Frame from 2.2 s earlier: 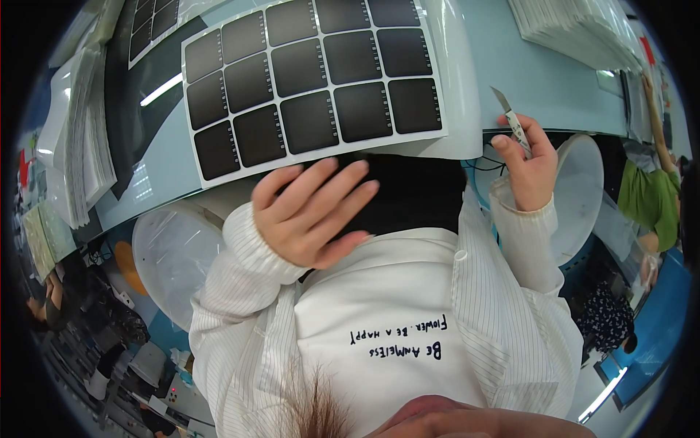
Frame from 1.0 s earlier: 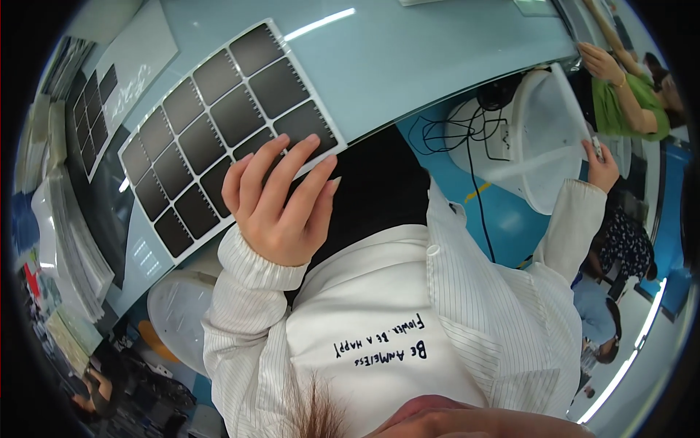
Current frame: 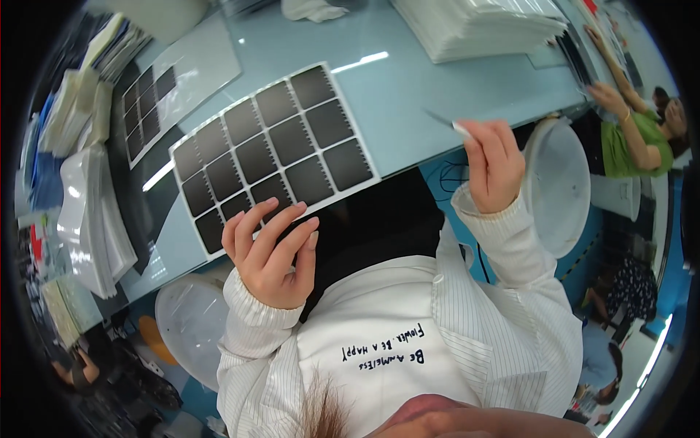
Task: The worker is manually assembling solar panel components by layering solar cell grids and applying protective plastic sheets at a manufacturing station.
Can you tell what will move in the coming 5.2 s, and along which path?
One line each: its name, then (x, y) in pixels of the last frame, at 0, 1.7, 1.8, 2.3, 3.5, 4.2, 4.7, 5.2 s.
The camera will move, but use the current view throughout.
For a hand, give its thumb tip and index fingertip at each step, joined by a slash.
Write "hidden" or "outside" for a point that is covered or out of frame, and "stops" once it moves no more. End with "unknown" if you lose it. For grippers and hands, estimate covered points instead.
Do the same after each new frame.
white sheet with 3x5 grid of black cells: (262, 157) (275, 160) (278, 158) (238, 161) (244, 176) (257, 166) stops
small knife with taped handle: (453, 125) (407, 20) stops
glossy translucent plastic sheet: hidden hidden hidden (363, 107) (452, 9) outside stops
glossy translucent plastic sheet: (83, 214) (83, 214) (83, 214) (83, 214) (83, 214) (83, 214) (79, 201) (76, 106)
left hand: (304, 234)/(308, 225) (205, 201)/(208, 190) (207, 198)/(211, 187) (181, 208)/(183, 197) (177, 221)/(177, 207) (145, 226)/(140, 218) (93, 232)/(77, 222) (51, 125)/(48, 118)
right hand: (476, 132)/(471, 121) (362, 118)/(353, 117) (362, 113)/(354, 113) (404, 76)/(392, 94) (527, 37)/(527, 13) outside (558, 3)/outside (573, 28)/(572, 19)

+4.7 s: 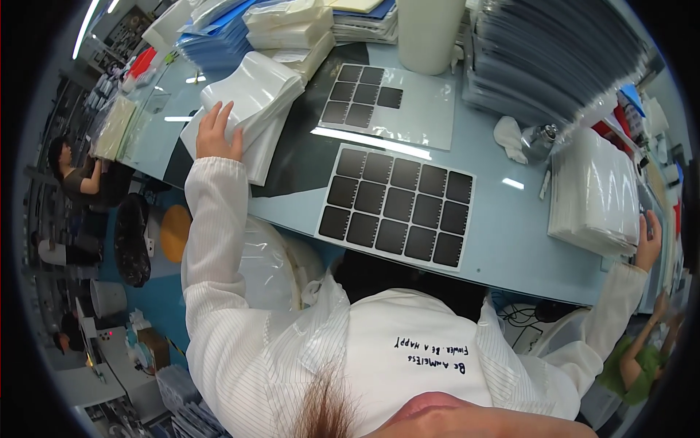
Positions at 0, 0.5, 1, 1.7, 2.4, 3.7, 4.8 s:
glossy translucent plastic sheet: (604, 186) (604, 186) (604, 186) (604, 186) (593, 172) (350, 84) (410, 98)
glossy translucent plastic sheet: (246, 99) (314, 46) (384, 83) (417, 87) (417, 87) hidden hidden
left hand: (236, 129)/(230, 109) (287, 32)/(290, 24) (348, 35)/(349, 29) (513, 140)/(505, 145) (581, 162)/(567, 159) (301, 86)/(295, 81) (571, 161)/(558, 164)
right hand: (644, 220)/(649, 213) (639, 246)/(643, 238) (634, 270)/(638, 263) (637, 248)/(646, 241) (607, 246)/(635, 226) (616, 239)/(626, 228) (614, 232)/(634, 217)

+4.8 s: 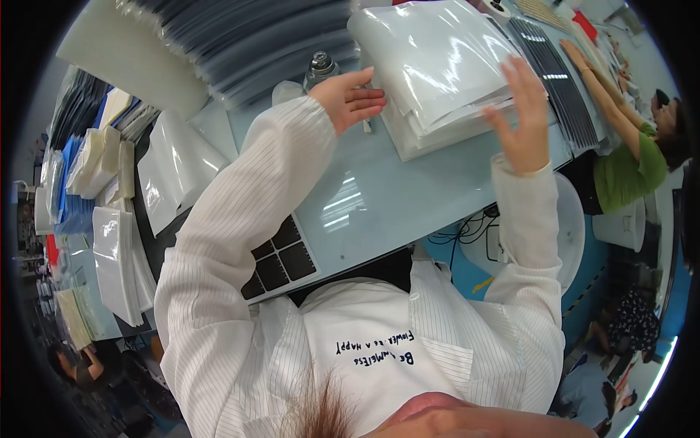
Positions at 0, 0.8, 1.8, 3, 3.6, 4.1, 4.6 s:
white sheet with 3x5 grid of black cells: (273, 260) (273, 260) (273, 260) (273, 260) (273, 260) (248, 246) (270, 254)
glossy translucent plastic sheet: (443, 60) (453, 54) outside outside hidden hidden hidden
left hand: (370, 70)/(369, 79) (407, 71)/(397, 74) (240, 184)/(257, 185) (248, 225)/(256, 217) (198, 252)/(198, 241) (220, 296)/(206, 274) (219, 316)/(218, 311)
right hand: (489, 102)/(509, 65) (462, 100)/(460, 79) outside outside (349, 201)/(337, 182) (328, 255)/(312, 230) (384, 253)/(388, 247)

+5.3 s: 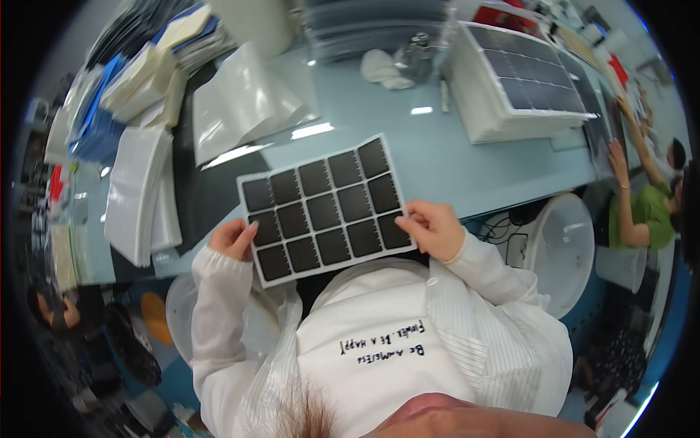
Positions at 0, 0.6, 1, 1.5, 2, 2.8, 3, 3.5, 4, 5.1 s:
white sheet with 3x5 grid of black cells: (323, 210) (521, 67) (524, 74) (521, 75) (531, 70) (539, 49) (541, 49) stops
left hand: (254, 225)/(251, 243) (470, 51)/(449, 68) (490, 65)/(472, 78) (473, 51)/(462, 78) (474, 56)/(471, 81) (488, 115)/(497, 86) (493, 129)/(501, 99) (495, 123)/(502, 100) (493, 132)/(499, 109) (500, 144)/(501, 116)
right hand: (400, 220)/(403, 220) (595, 88)/(588, 85) (579, 90)/(573, 88) (574, 97)/(567, 93) (595, 91)/(592, 85) (505, 38)/(488, 54) (510, 40)/(489, 53) (510, 47)/(487, 59) (519, 40)/(495, 57) (522, 41)/(491, 57)

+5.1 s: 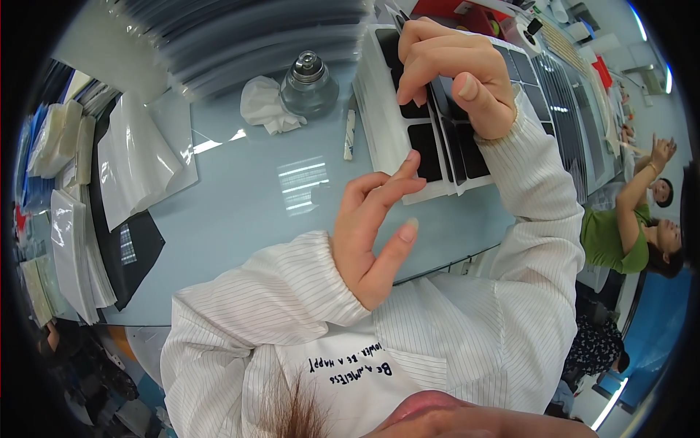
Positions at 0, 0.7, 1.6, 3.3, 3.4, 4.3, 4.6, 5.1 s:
white sheet with 3x5 grid of black cells: (518, 79) (510, 73) (508, 74) (499, 73) (501, 72) (497, 71) (495, 71) (492, 73)
left hand: (404, 236)/(417, 188) (431, 250)/(443, 189) (418, 267)/(425, 195) (417, 250)/(428, 196) (405, 246)/(415, 195) (408, 249)/(421, 211) (419, 256)/(431, 219) (406, 253)/(420, 220)
right hand: (463, 92)/(411, 95) (469, 93)/(412, 93) (467, 107)/(417, 98) (453, 162)/(455, 111) (453, 162)/(455, 111) (445, 141)/(454, 104) (441, 135)/(455, 106) (450, 154)/(454, 111)

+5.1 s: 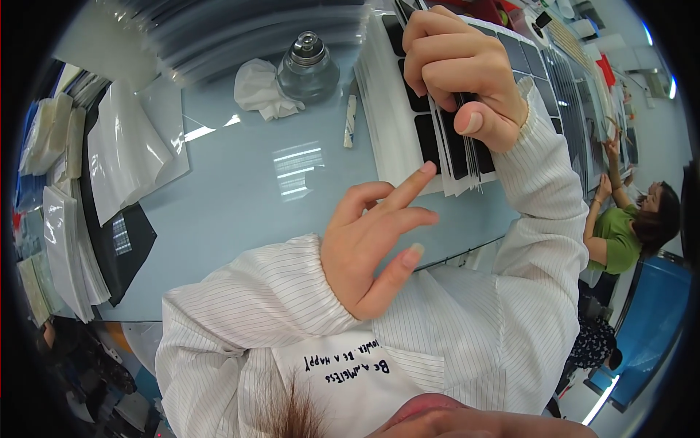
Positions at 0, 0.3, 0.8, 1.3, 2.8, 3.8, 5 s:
white sheet with 3x5 grid of black cells: (518, 64) (517, 60) (520, 64) (520, 62) (509, 97) (458, 127) (115, 235)
batch of black cell grid sheets: (459, 137) (458, 136) (461, 139) (462, 138) (505, 109) (458, 127) (112, 233)
left hand: (411, 251)/(427, 216) (417, 250)/(429, 218) (417, 254)/(431, 225) (432, 251)/(432, 231) (469, 66)/(434, 86) (290, 163)/(300, 97) (111, 289)/(108, 265)
right hand: (473, 151)/(471, 101) (459, 162)/(460, 97) (429, 156)/(463, 99) (458, 157)/(446, 77) (621, 100)/(588, 94) (592, 160)/(587, 121) (126, 137)/(134, 121)

